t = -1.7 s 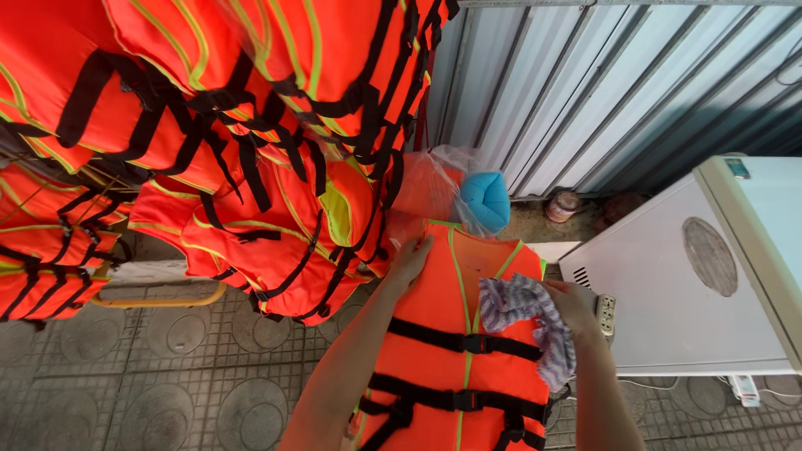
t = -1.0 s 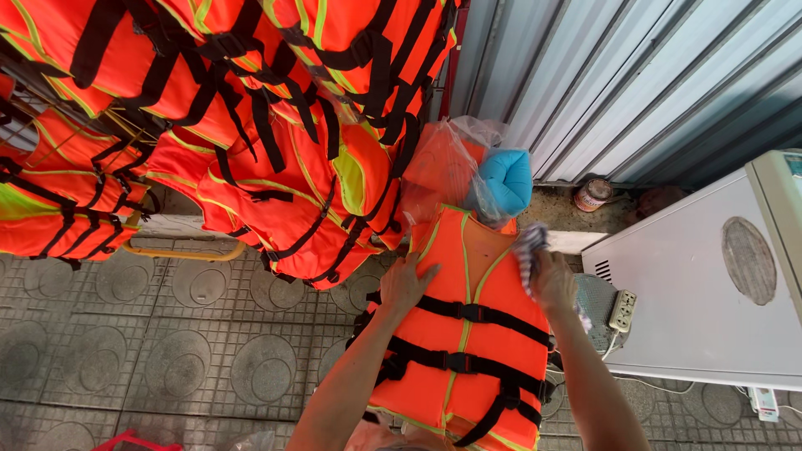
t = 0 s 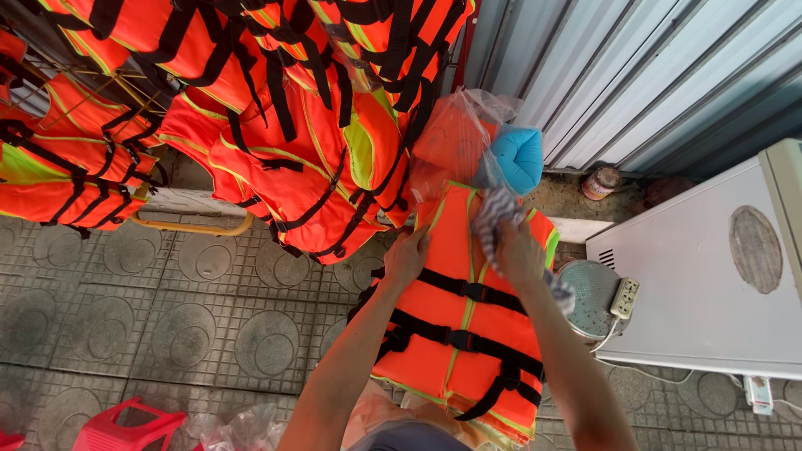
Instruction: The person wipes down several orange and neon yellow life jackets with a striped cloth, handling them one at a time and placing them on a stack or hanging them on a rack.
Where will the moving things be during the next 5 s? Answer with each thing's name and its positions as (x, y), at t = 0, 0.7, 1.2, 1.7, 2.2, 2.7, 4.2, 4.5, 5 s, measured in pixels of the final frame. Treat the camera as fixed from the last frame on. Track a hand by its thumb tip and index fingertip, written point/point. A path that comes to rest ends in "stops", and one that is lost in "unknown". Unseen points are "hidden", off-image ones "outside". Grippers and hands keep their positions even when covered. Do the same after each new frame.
purple and white striped cloth: (504, 225) (443, 294) (502, 289) (545, 288) (570, 308) (595, 328) (442, 292) (528, 273) (470, 309)
orange life jacket with orange lining: (466, 311) (475, 303) (473, 294) (470, 300) (462, 299) (455, 294) (448, 290) stops
left hand: (427, 238)/(426, 226) (425, 234)/(421, 227) (427, 232)/(420, 227) (417, 230)/(413, 233) (510, 207)/(524, 172) (526, 327)/(533, 295) (442, 315)/(421, 276) (425, 300)/(412, 269) (426, 296)/(415, 268)
right hand: (494, 241)/(493, 231) (435, 339)/(428, 310) (489, 330)/(489, 309) (556, 274)/(561, 263) (495, 286)/(491, 266) (620, 314)/(620, 306) (443, 334)/(442, 315) (525, 298)/(530, 286) (473, 320)/(469, 298)

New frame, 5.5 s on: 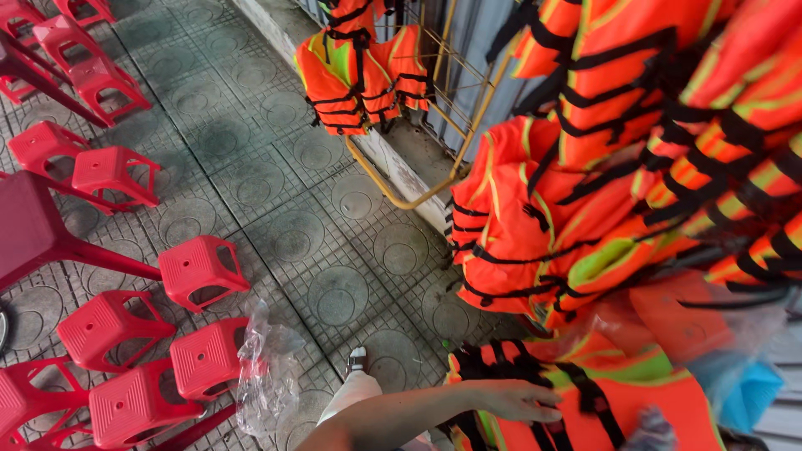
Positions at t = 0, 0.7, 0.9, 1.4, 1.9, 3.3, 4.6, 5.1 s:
purple and white striped cloth: (652, 432) (435, 212) (423, 131) outside outside (372, 7) outside outside
orange life jacket with green lining: (351, 13) (351, 13) (351, 13) outside outside outside (614, 433) (670, 435)
left hand: (554, 413)/(558, 393) (392, 205)/(397, 198) (359, 150)/(363, 140) (342, 6)/outside outside outside (625, 325)/(603, 322) (591, 442)/(607, 399)
right hand: (587, 406)/(601, 400) (450, 187)/(453, 188) (438, 104)/(441, 101) outside outside outside outside outside/(700, 449)

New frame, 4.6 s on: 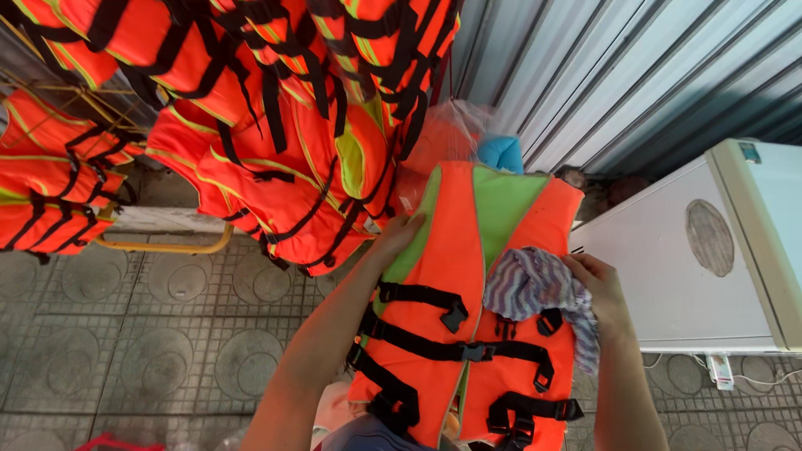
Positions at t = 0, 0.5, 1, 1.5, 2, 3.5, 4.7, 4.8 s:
purple and white striped cloth: (539, 291) (477, 314) (434, 208) (438, 237) (470, 297) (462, 254) (415, 313) (438, 324)
orange life jacket with green lining: (476, 301) (475, 291) (475, 291) (475, 291) (475, 291) (475, 291) (496, 287) (491, 282)
left hand: (422, 215)/(416, 223) (449, 344)/(433, 301) (462, 383)/(452, 327) (462, 374)/(454, 320) (477, 388)/(468, 325) (471, 347)/(464, 308) (394, 296)/(387, 271) (387, 292)/(379, 268)
right hand: (570, 260)/(565, 258) (502, 298)/(496, 282) (445, 216)/(431, 194) (451, 242)/(439, 223) (491, 310)/(471, 281) (472, 288)/(469, 270) (422, 368)/(418, 337) (460, 362)/(457, 338)

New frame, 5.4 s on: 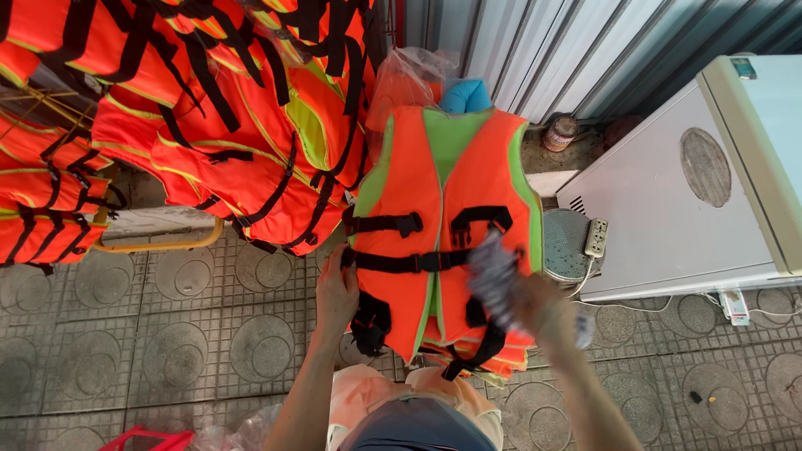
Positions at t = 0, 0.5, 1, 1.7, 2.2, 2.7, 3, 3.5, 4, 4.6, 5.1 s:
purple and white striped cloth: (496, 278) (417, 232) (550, 245) (597, 269) (639, 291) (442, 273) (502, 186) (482, 159) (487, 167) (541, 212) (527, 304)
orange life jacket with green lining: (445, 232) (455, 239) (451, 246) (444, 179) (454, 244) (456, 267) stops
left hand: (351, 267)/(346, 247) (368, 271)/(358, 248) (383, 283)/(373, 262) (443, 345)/(443, 309) (540, 381)/(538, 338) (466, 339)/(452, 290) (477, 339)/(472, 292) (482, 350)/(478, 303) (485, 335)/(480, 289) (478, 323)/(472, 279) (459, 331)/(454, 276)
right hand: (505, 295)/(507, 287) (441, 244)/(431, 226) (569, 223)/(562, 223) (542, 223)/(534, 217) (665, 287)/(664, 271) (478, 289)/(476, 263) (516, 197)/(512, 181) (475, 173)/(472, 176) (487, 176)/(486, 176) (538, 224)/(536, 216) (530, 325)/(527, 306)

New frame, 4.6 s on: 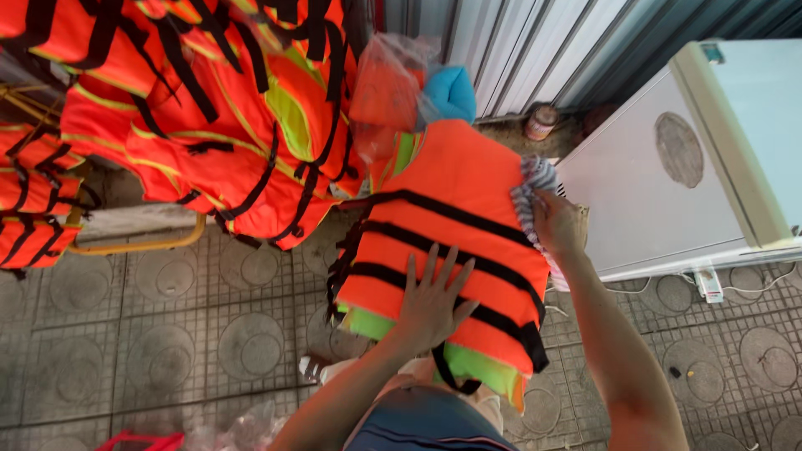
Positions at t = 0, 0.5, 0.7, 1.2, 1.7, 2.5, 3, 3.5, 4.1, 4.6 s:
purple and white striped cloth: (533, 194) (522, 285) (528, 285) (505, 276) (485, 192) (469, 150) (374, 163) (151, 202) outside outside
orange life jacket with green lining: (451, 244) (451, 244) (456, 254) (467, 250) (451, 248) (457, 235) (435, 208) hidden hidden hidden
left hand: (475, 305)/(467, 262) (457, 314)/(449, 260) (409, 291)/(403, 246) (402, 275)/(403, 239) (381, 263)/(371, 229) (383, 233)/(369, 204) (355, 249)/(354, 227) (92, 232)/(87, 214) outside outside
right hand: (530, 206)/(528, 198) (525, 305)/(522, 286) (520, 295)/(519, 276) (496, 279)/(498, 267) (491, 187)/(494, 187) (467, 123)/(468, 110) (361, 133)/(363, 124) (142, 172)/(148, 168) outside outside

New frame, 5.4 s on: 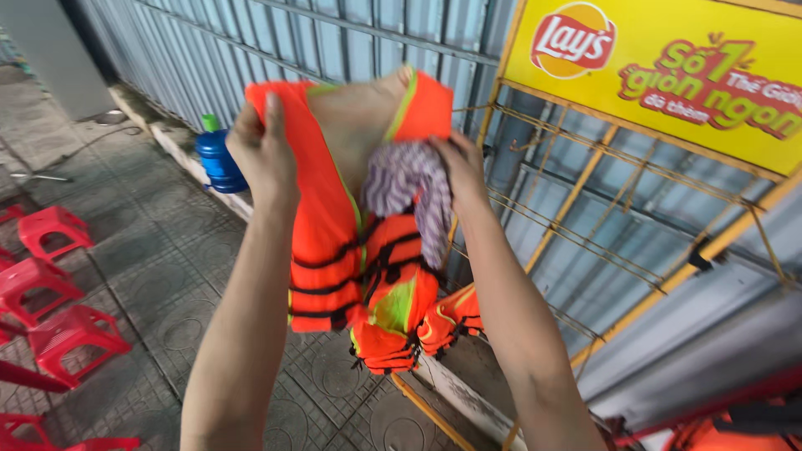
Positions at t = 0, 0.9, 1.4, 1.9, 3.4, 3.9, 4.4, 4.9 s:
purple and white striped cloth: (411, 190) outside hidden hidden outside outside outside outside
orange life jacket with beige lining: (351, 200) (540, 402) outside outside outside outside outside outside
left hand: (276, 101)/(285, 125) (544, 393)/(553, 322) outside outside outside outside outside outside
right hand: (431, 140)/(425, 131) outside unknown

